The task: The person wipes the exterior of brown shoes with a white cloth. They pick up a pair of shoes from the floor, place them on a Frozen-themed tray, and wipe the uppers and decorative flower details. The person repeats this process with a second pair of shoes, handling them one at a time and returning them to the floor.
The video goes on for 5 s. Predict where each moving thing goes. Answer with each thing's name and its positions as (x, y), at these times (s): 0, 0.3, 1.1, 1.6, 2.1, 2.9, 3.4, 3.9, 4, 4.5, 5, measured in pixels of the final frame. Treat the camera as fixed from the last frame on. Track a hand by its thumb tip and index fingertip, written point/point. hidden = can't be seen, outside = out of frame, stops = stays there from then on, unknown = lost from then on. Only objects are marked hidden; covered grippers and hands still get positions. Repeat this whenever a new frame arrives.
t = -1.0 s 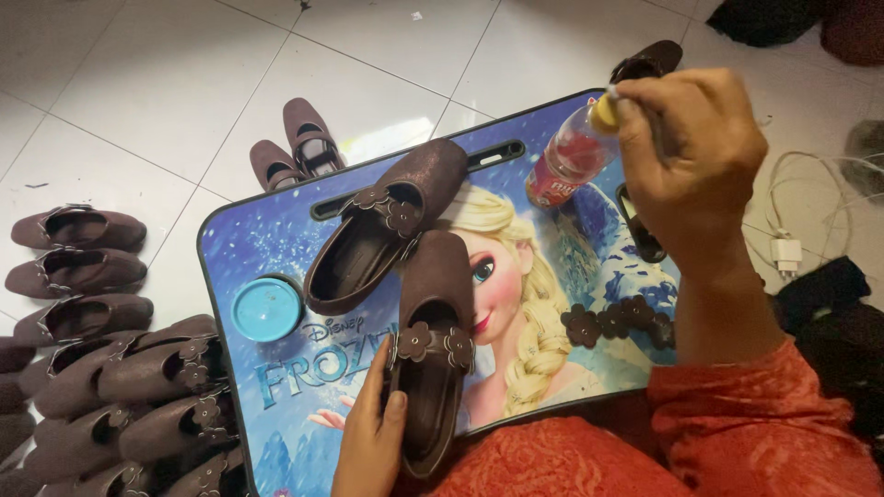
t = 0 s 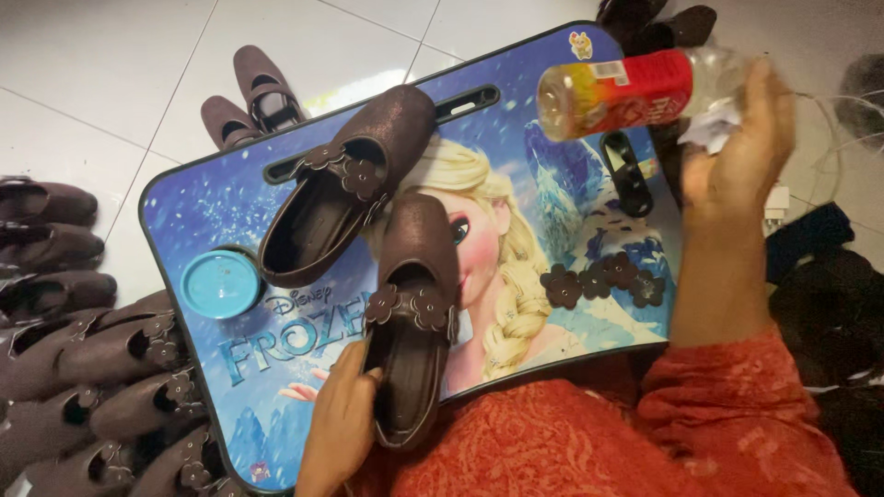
brown shoe with flower strap: (413, 318) (464, 240) (508, 211) (509, 211) (486, 207) (489, 218) (498, 217) (494, 219) stops
plastic bottle with red label and yellow cap: (638, 91) (592, 83) (574, 102) stops
small white cloth: (709, 130) (700, 39) (579, 235) (551, 321) (510, 260) (510, 336) (486, 266) (501, 330) (504, 343) (512, 315) (496, 306)
left hand: (377, 372)/(378, 341) (425, 292)/(459, 272) (455, 233)/(535, 218) (474, 243)/(478, 205) (458, 270)/(453, 230) (453, 277)/(446, 235) (464, 291)/(458, 240) (445, 286)/(453, 242) (445, 282)/(449, 242) (453, 280)/(451, 243) (444, 278)/(448, 243)
right hand: (758, 71)/(748, 66) (684, 50)/(687, 34) (603, 237)/(599, 214) (572, 308)/(562, 313) (512, 279)/(505, 267) (529, 330)/(512, 319) (495, 292)/(486, 273) (501, 363)/(491, 345) (522, 347)/(512, 330) (526, 322)/(512, 308) (517, 320)/(504, 306)

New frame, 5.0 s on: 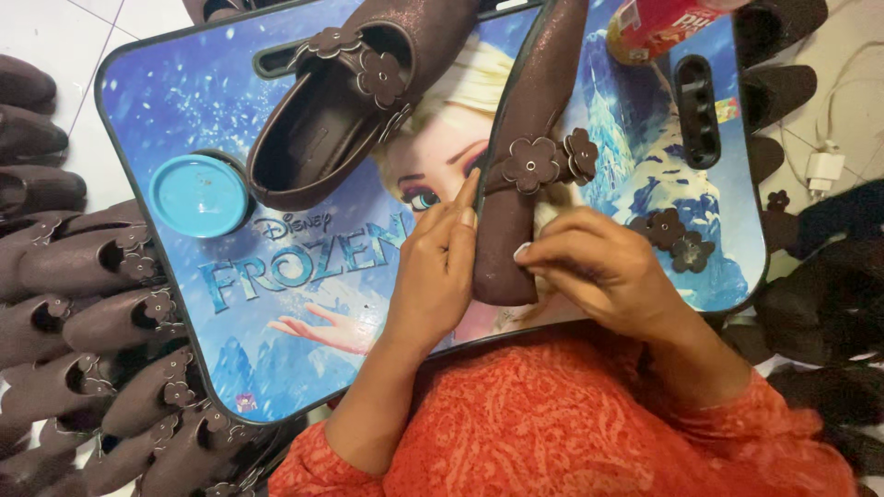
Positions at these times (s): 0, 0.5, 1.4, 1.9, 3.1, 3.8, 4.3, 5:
small white cloth: (524, 254) (498, 280) hidden hidden (539, 285) (549, 257) (558, 264) hidden
right hand: (545, 273)/(534, 256) (514, 284)/(511, 271) (522, 267)/(523, 250) (519, 246)/(530, 267) (532, 289)/(531, 269) (536, 254)/(547, 234) (534, 271)/(539, 238) (536, 274)/(527, 254)

